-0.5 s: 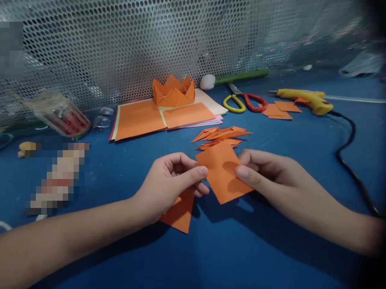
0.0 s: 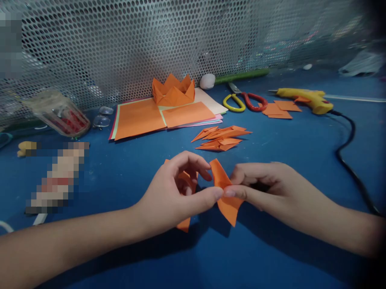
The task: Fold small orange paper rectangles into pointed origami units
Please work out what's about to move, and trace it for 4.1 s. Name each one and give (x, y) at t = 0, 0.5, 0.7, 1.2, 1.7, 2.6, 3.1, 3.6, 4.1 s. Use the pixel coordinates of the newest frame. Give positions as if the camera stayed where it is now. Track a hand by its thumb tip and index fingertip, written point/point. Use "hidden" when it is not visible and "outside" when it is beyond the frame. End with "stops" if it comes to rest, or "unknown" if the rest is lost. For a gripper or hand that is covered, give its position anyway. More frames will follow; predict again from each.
small orange origami paper: (227, 194) (223, 209) (225, 222) (200, 170) (215, 191) (227, 200) (229, 203) (232, 195) (223, 197)
left hand: (237, 203)/(206, 174) (248, 199)/(215, 198) (249, 203)/(211, 211) (195, 152)/(179, 162) (208, 182)/(201, 183) (232, 193)/(217, 174) (233, 200)/(213, 184) (215, 184)/(199, 171) (200, 182)/(206, 186)
right hand: (209, 191)/(243, 206) (222, 189)/(229, 200) (225, 196)/(233, 207) (225, 163)/(235, 171) (223, 177)/(229, 188) (218, 184)/(230, 186) unknown

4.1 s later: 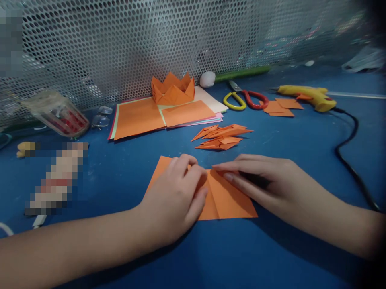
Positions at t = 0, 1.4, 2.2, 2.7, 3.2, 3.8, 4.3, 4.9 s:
small orange origami paper: (223, 197) (227, 200) (229, 201) (231, 196) (230, 197) (232, 195) (233, 195) (235, 196)
flat orange paper half: (206, 201) (207, 196) (205, 192) (204, 192) (203, 193) (202, 189) stops
left hand: (199, 182)/(206, 186) (199, 196)/(207, 183) (200, 194)/(207, 187) (195, 204)/(207, 188) (196, 208)/(207, 189) (203, 221)/(208, 198) (211, 224)/(210, 205) (210, 220)/(214, 221)
right hand: (224, 174)/(208, 176) (230, 177)/(209, 189) (232, 181)/(213, 194) (229, 188)/(215, 200) (230, 187)/(216, 202) (228, 194)/(212, 201) (231, 196)/(213, 201) (234, 198)/(211, 199)

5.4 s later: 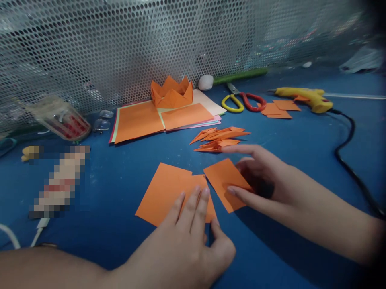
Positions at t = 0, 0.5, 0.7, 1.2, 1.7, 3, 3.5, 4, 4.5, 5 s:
small orange origami paper: (228, 184) (221, 183) (223, 191) (210, 259) (193, 271) (190, 245) (183, 246) (194, 242) (185, 253) (185, 241)
flat orange paper half: (200, 191) (198, 199) (196, 199) (182, 201) stops
left hand: (211, 230)/(211, 229) (205, 243)/(199, 222) (203, 247)/(199, 217) outside outside outside/(180, 266) outside/(179, 264) outside/(183, 262) outside/(171, 274) outside/(180, 284)
right hand: (226, 186)/(213, 158) (218, 182)/(222, 177) (220, 192)/(226, 187) (234, 252)/(217, 273) outside (190, 229)/(181, 247) (198, 269)/(187, 267) unknown

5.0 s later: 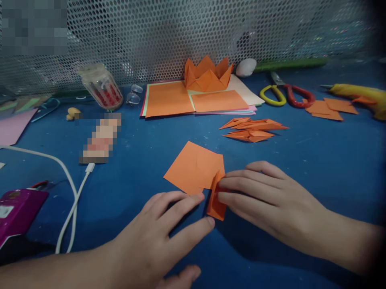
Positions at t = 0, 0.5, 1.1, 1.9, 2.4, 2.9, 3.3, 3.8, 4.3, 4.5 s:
small orange origami paper: (217, 197) (213, 198) (212, 192) (212, 189) (215, 206) (229, 216) (230, 218) stops
left hand: (191, 252)/(210, 224) (191, 248)/(206, 209) (194, 250)/(206, 209) (200, 253)/(204, 206) (198, 253)/(201, 203) (202, 253)/(207, 213) (195, 248)/(208, 215) (194, 252)/(209, 215) (199, 255)/(208, 215) (203, 258)/(208, 215)
right hand: (232, 196)/(214, 199) (219, 205)/(210, 211) (215, 193)/(221, 210) (215, 192)/(225, 209) (213, 196)/(207, 209) (216, 190)/(208, 195) (235, 193)/(213, 202) (237, 198)/(222, 209) (227, 192)/(215, 206) (233, 191)/(217, 205)

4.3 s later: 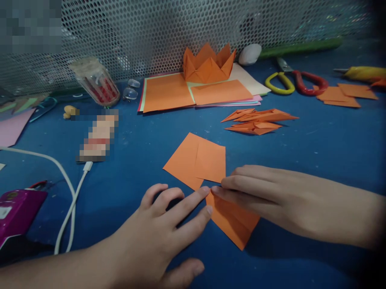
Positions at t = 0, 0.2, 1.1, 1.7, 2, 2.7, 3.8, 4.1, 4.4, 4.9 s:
small orange origami paper: (234, 217) (235, 218) (232, 207) (225, 188) (224, 187) (221, 188) (225, 188) (229, 191) (230, 193) (225, 191)
left hand: (201, 256)/(209, 213) (205, 259)/(210, 214) (202, 261)/(211, 211) (186, 244)/(210, 209) (196, 248)/(211, 206) (195, 250)/(211, 204) (186, 250)/(213, 205) (192, 251)/(211, 204) stops

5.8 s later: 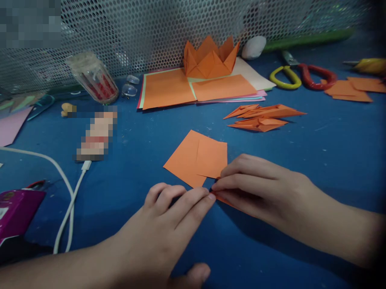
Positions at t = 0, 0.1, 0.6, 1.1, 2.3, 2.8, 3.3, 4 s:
small orange origami paper: (226, 198) (224, 197) (225, 200) (236, 204) (244, 204) (247, 202) (238, 191) (236, 194)
left hand: (196, 256)/(211, 200) (199, 256)/(211, 199) (209, 261)/(210, 199) (206, 257)/(209, 200) (237, 261)/(230, 208) (240, 266)/(233, 210) (216, 230)/(233, 209) (221, 245)/(232, 215)
right hand: (219, 184)/(211, 195) (221, 187)/(212, 194) (243, 201)/(214, 208) (254, 200)/(224, 201) unknown

